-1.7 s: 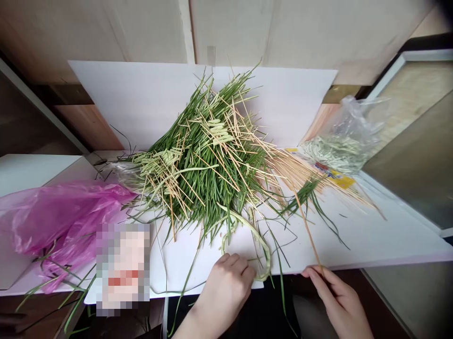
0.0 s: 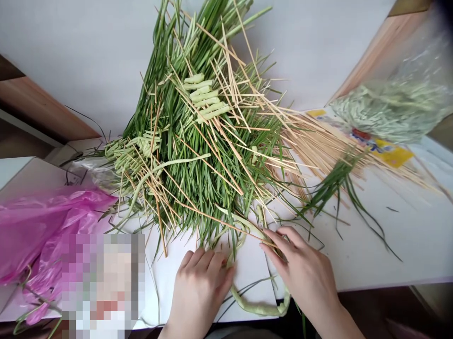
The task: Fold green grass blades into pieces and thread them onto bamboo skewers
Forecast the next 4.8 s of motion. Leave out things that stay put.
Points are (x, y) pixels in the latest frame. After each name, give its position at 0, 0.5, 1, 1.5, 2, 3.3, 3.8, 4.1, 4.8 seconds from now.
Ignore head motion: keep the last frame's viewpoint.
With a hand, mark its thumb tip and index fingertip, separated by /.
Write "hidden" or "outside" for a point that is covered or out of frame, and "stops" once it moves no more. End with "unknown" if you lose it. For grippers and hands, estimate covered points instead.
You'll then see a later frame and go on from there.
bamboo skewer: (223, 223) (207, 269) (232, 291) (224, 224) (202, 236) (139, 203) (161, 181) (181, 177) (168, 309)
long pale green bean: (277, 310) (264, 243) (264, 244) (280, 308) (261, 310) outside outside outside outside
left hand: (228, 263)/(224, 270) (224, 263)/(223, 269) (223, 261)/(223, 270) (209, 261)/(210, 264) (197, 273)/(199, 272) (210, 257)/(210, 254) (198, 257)/(191, 245) (207, 260)/(210, 251) (225, 283)/(224, 301)
right hand: (268, 241)/(267, 233) (269, 242)/(268, 249) (269, 245)/(267, 248) (276, 234)/(279, 237) (247, 262)/(253, 269) (225, 244)/(220, 239) (231, 249)/(228, 263) (228, 250)/(234, 268) (235, 262)/(231, 278)

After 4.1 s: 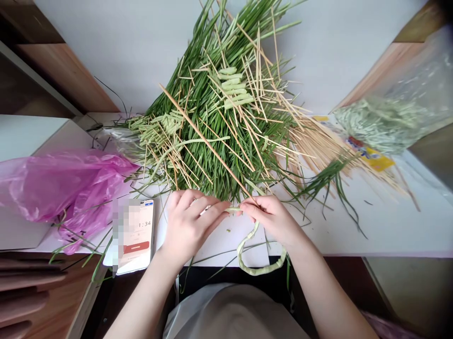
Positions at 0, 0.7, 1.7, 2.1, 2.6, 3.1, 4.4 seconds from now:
bamboo skewer: (209, 147) (192, 239) (210, 175) (219, 161) (228, 140) (231, 151) (178, 267)
long pale green bean: (269, 268) (267, 270) (267, 261) (265, 260) (262, 262) (263, 261) (271, 251)
short green bean piece: hidden hidden (207, 229) (214, 219) hidden hidden hidden
left hand: (224, 210)/(228, 202) (237, 224)/(234, 239) (216, 233)/(215, 235) (217, 220)/(218, 208) (244, 199)/(244, 198) (244, 207)/(242, 195) (230, 221)/(221, 226)
right hand: (240, 205)/(242, 220) (244, 214)/(239, 227) (252, 198)/(247, 200) (254, 194)/(243, 198) (249, 191)/(239, 190) (247, 197)/(245, 211) (241, 210)/(242, 220)

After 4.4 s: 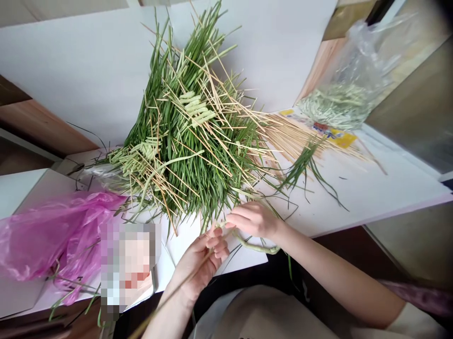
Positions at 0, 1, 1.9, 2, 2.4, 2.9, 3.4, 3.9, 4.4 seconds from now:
bamboo skewer: (177, 287) (193, 185) (225, 137) (226, 137) (223, 143) (209, 162) (191, 181) (192, 191) (189, 202)
long pale green bean: (260, 249) (258, 247) (259, 253) (259, 254) (253, 248) (250, 244) (256, 240) (260, 238) (280, 207)
short green bean piece: hidden (198, 234) (204, 224) (206, 225) hidden hidden hidden hidden hidden
left hand: (217, 231)/(211, 237) (198, 232)/(208, 238) (206, 227)/(207, 217) (207, 229)/(206, 215) (231, 231)/(229, 221) (233, 219)/(235, 227) (218, 221)/(219, 208) (226, 227)/(228, 219) (231, 229)/(229, 244)
right hand: (228, 216)/(232, 226) (233, 204)/(233, 210) (238, 199)/(236, 206) (239, 200)/(237, 206) (231, 199)/(230, 205) (226, 208)/(221, 214) (223, 214)/(228, 229) (229, 223)/(234, 238) (226, 229)/(232, 239)

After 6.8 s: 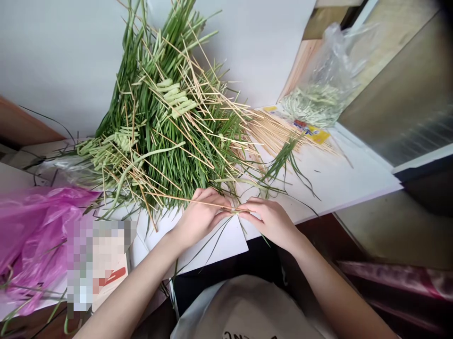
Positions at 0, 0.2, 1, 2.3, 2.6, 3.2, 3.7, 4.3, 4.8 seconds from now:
bamboo skewer: (195, 202) (193, 186) (207, 285) (243, 182) (215, 192) (201, 174) (206, 279) (256, 276) (194, 204)
long pale green bean: (249, 186) (248, 186) (252, 187) (250, 185) (240, 185) (238, 188) (249, 182) (253, 180) (233, 186)
short green bean piece: hidden hidden hidden hidden hidden hidden (218, 233) (202, 256) (197, 209)
left hand: (234, 215)/(233, 210) (231, 211)/(232, 202) (226, 224)/(216, 239) (252, 216)/(249, 211) (243, 206)/(240, 205) (242, 205)/(241, 210) (236, 218)/(230, 234) (216, 240)/(204, 260) (203, 210)/(201, 199)
right hand: (240, 213)/(237, 214) (238, 207)/(238, 212) (227, 221)/(226, 225) (262, 205)/(257, 205) (252, 207)/(248, 209) (244, 201)/(245, 211) (238, 215)/(237, 219) (243, 213)/(239, 215) (228, 214)/(219, 199)

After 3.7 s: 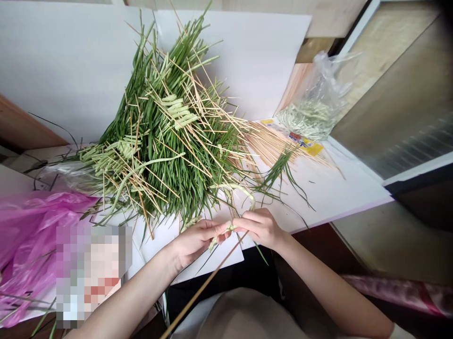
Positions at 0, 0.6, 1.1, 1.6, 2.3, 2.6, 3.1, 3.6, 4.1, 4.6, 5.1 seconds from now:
bamboo skewer: (202, 288) (251, 286) (192, 212) (197, 192) (188, 191) (160, 268) (197, 240) (180, 242) (169, 195) (174, 204) (172, 206)
long pale green bean: (246, 191) (250, 190) (231, 195) (240, 197) (230, 199) (228, 197) (239, 184) (228, 211) (222, 203) (215, 211) (213, 212)
short green bean piece: (215, 241) (198, 264) (196, 217) hidden hidden hidden hidden hidden hidden hidden hidden
left hand: (233, 226)/(226, 242) (212, 248)/(201, 269) (201, 217)/(199, 207) (228, 220)/(223, 220) (224, 214)/(227, 212) (229, 224)/(225, 236) (202, 217)/(198, 227) (227, 218)/(221, 213) (231, 221)/(226, 215) (212, 218)/(213, 214) (209, 217)/(210, 212)
right hand: (235, 223)/(234, 227) (240, 222)/(236, 224) (226, 223)/(217, 207) (227, 226)/(221, 206) (230, 211)/(233, 222) (232, 218)/(231, 226) (241, 207)/(236, 208) (229, 215)/(217, 200) (219, 215)/(212, 198) (221, 212)/(217, 211) (216, 211)/(214, 215)

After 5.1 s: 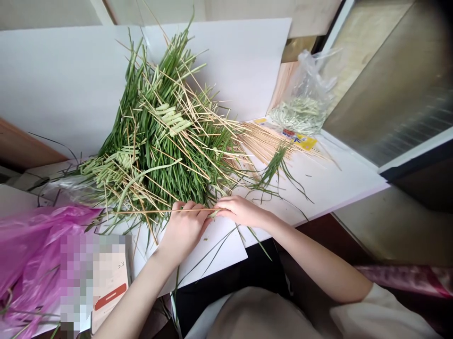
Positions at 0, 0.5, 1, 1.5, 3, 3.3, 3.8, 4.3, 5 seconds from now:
bamboo skewer: (173, 211) (160, 263) (242, 253) (184, 206) (188, 196) (188, 226) (184, 292) (217, 246) (250, 201)
long pale green bean: (214, 213) (220, 207) (252, 183) (240, 199) (224, 212) (221, 232) (225, 237) (271, 198) hidden
short green bean piece: hidden hidden hidden hidden hidden hidden hidden (200, 256) (179, 234)
left hand: (210, 218)/(211, 213) (217, 222)/(212, 235) (209, 238)/(209, 253) (213, 221)/(214, 207) (221, 216)/(218, 218) (224, 234)/(222, 244) (225, 239)/(223, 251) (217, 242)/(214, 259) (178, 235)/(177, 225)
right hand: (216, 212)/(215, 216) (221, 215)/(215, 222) (229, 214)/(222, 217) (223, 216)/(210, 201) (224, 213)/(225, 221) (226, 227)/(233, 238) (233, 231)/(223, 236) (253, 209)/(241, 210) (281, 212)/(269, 209)

